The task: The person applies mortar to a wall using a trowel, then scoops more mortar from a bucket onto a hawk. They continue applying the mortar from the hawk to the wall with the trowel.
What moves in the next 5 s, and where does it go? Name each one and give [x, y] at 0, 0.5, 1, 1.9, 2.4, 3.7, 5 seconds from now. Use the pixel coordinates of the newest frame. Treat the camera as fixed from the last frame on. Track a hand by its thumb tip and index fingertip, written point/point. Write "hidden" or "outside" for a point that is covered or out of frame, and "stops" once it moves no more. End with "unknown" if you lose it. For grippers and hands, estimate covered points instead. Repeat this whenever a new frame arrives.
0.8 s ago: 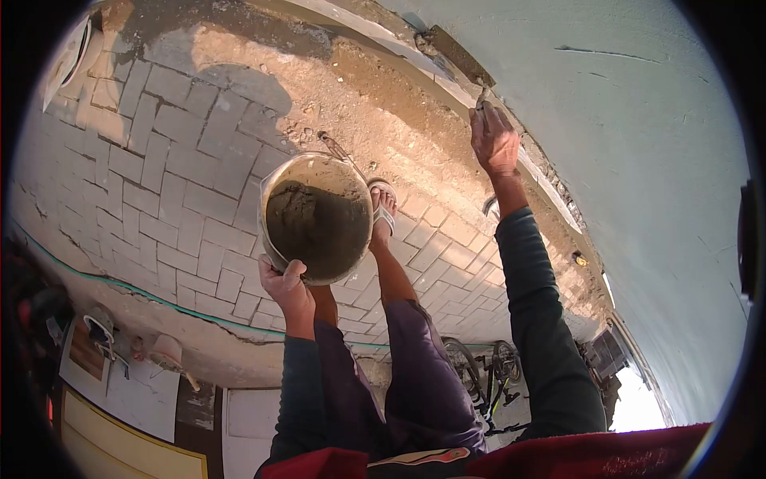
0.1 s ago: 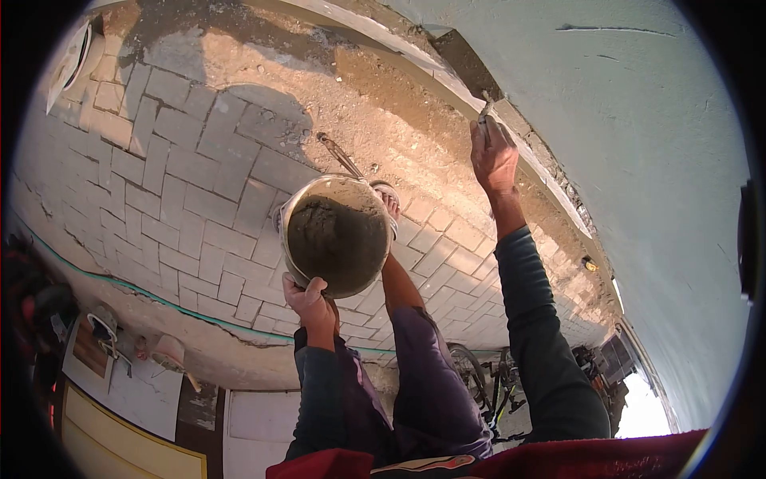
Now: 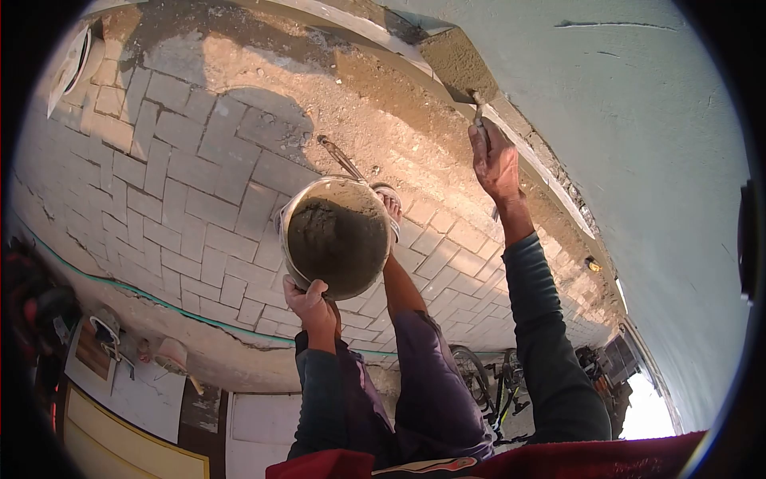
mortar bucket: [336, 237] [339, 238] [337, 236] [332, 237] [353, 240] hidden hidden
metal trowel with wooden handle: [461, 68] [451, 92] [494, 138] [470, 113] [534, 180] hidden hidden
right hand: [474, 125]/[478, 119] [479, 112]/[482, 117] [516, 161]/[511, 170] [496, 142]/[496, 141] [555, 207]/[548, 212] [218, 205]/[234, 203] unknown

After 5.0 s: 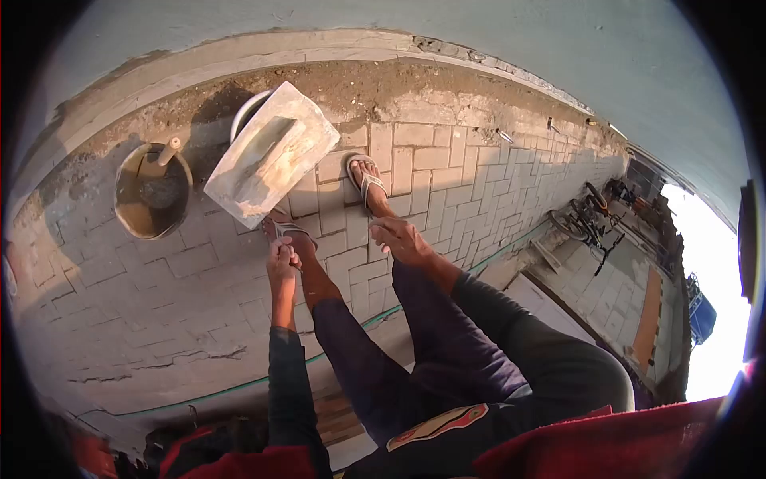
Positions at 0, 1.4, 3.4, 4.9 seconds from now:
white rectangular plastering hawk: [272, 154] [272, 154] [426, 356] [559, 199]
left hand: [284, 240]/[291, 235] [399, 271]/[377, 258] [426, 345]/[416, 354] [566, 221]/[570, 221]
right hand: [375, 226]/[370, 228] [597, 189]/[587, 186] [505, 154]/[505, 150] [486, 389]/[479, 383]

